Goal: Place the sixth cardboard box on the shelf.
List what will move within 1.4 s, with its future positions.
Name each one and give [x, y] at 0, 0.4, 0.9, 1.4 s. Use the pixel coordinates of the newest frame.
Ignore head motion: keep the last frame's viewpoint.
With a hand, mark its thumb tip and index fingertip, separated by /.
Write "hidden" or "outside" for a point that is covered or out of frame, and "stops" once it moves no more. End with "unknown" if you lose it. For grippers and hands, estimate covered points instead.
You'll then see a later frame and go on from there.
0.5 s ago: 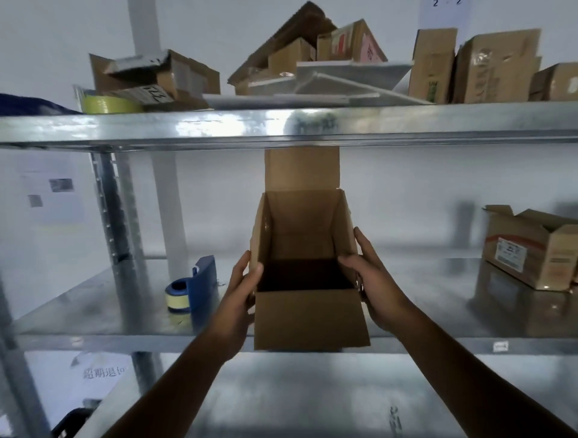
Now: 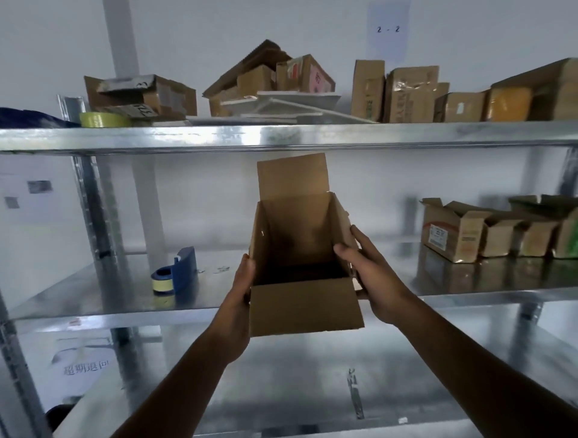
open brown cardboard box: [301, 253] [388, 239] [412, 239] [403, 222]
left hand: [251, 259]/[268, 261] [347, 238]/[350, 244] [388, 223]/[378, 233] [384, 210]/[377, 220]
right hand: [336, 243]/[350, 224] [443, 225]/[436, 209] [483, 224]/[479, 212] [467, 209]/[465, 200]

